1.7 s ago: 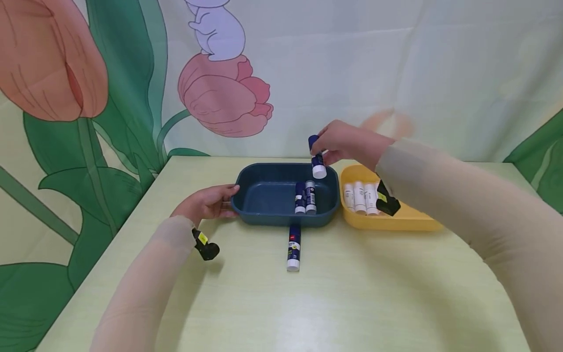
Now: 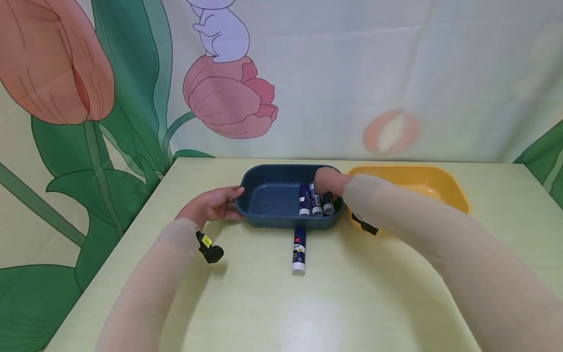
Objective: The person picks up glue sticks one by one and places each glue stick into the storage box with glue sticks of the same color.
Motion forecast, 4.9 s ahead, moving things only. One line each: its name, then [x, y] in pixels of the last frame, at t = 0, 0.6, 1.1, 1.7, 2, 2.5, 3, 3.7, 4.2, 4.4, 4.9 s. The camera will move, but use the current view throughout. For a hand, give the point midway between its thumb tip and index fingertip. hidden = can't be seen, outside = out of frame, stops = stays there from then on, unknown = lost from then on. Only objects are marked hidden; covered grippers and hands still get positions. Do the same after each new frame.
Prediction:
dark blue glue stick with white base: [327, 202] [320, 204] [316, 201] stops
right hand: [311, 191] [308, 193] [305, 163] [314, 161] [311, 191] [300, 231] [295, 243] [295, 233] stops

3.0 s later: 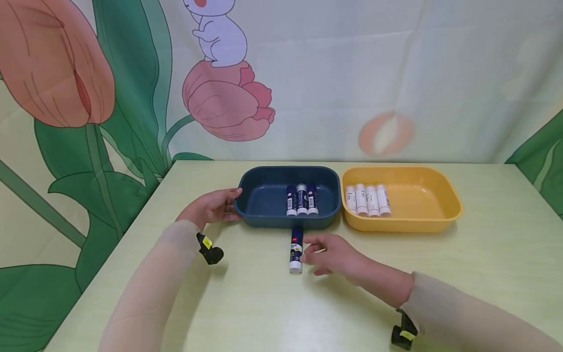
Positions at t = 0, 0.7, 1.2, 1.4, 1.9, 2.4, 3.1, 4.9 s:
dark blue glue stick with red logo: [296, 249] [296, 249] [296, 250] [297, 250] [299, 252] [296, 251] [314, 194] hidden
right hand: [293, 242] [293, 233] [291, 233] [291, 233] [290, 234] [286, 233] [302, 178] unknown

